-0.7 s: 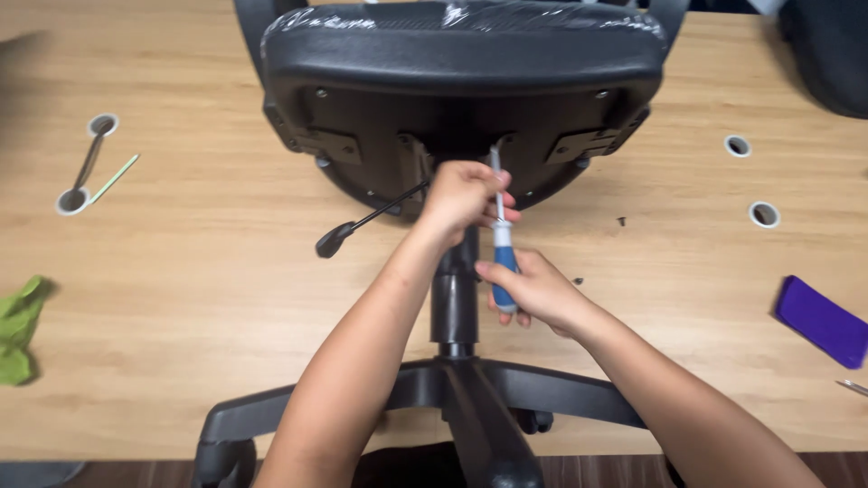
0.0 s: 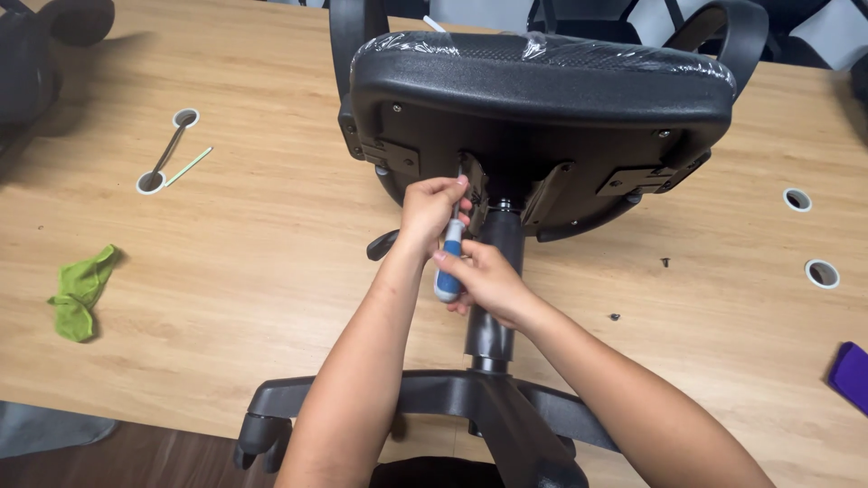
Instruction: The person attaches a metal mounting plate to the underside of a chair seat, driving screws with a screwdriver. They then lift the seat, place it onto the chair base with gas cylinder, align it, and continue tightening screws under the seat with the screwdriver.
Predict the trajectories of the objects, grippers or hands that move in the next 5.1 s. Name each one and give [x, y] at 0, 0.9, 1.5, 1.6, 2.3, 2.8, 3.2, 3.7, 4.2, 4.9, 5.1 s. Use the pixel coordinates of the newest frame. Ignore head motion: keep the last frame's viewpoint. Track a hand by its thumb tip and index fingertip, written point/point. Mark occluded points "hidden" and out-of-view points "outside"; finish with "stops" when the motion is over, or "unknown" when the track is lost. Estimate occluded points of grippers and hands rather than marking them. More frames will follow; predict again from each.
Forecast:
blue and white screwdriver: [453, 233] [453, 231] [456, 229] [451, 228] [467, 231] [477, 241] [542, 274] [540, 299] [528, 302] [528, 302] [531, 292]
left hand: [464, 177]/[469, 188] [460, 179]/[462, 177] [462, 174]/[457, 174] [460, 173]/[455, 174] [466, 175]/[458, 181] [472, 176]/[493, 201] [562, 221]/[563, 238] [554, 279]/[557, 272] [543, 287]/[543, 275] [542, 284]/[540, 278] [563, 264]/[551, 273]
right hand: [438, 256]/[441, 263] [446, 262]/[437, 267] [451, 266]/[460, 266] [459, 261]/[454, 263] [441, 267]/[454, 263] [458, 272]/[464, 269] [558, 289]/[546, 277] [607, 310]/[609, 293] [615, 247]/[628, 238] [611, 246]/[613, 246] [574, 256]/[575, 254]

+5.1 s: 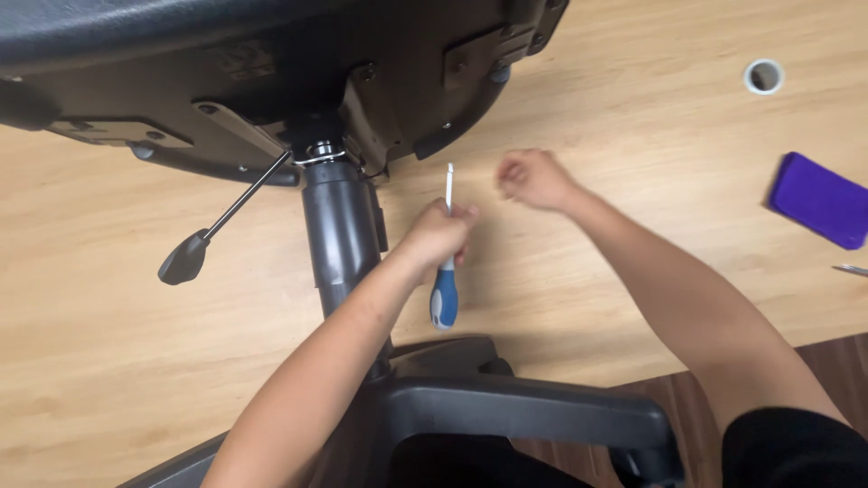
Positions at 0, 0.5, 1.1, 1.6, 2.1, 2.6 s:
blue and white screwdriver: [446, 253] [319, 251] [313, 269] [309, 258] [314, 235] [307, 233]
left hand: [475, 209]/[468, 221] [354, 195]/[349, 198] [329, 240]/[330, 246] [321, 215]/[322, 226] [319, 199]/[325, 200] [311, 196]/[316, 201]
right hand: [501, 182]/[503, 179] [368, 179]/[369, 177] [411, 191]/[415, 186] [412, 176]/[416, 169] [419, 167]/[410, 170] [415, 169]/[412, 175]

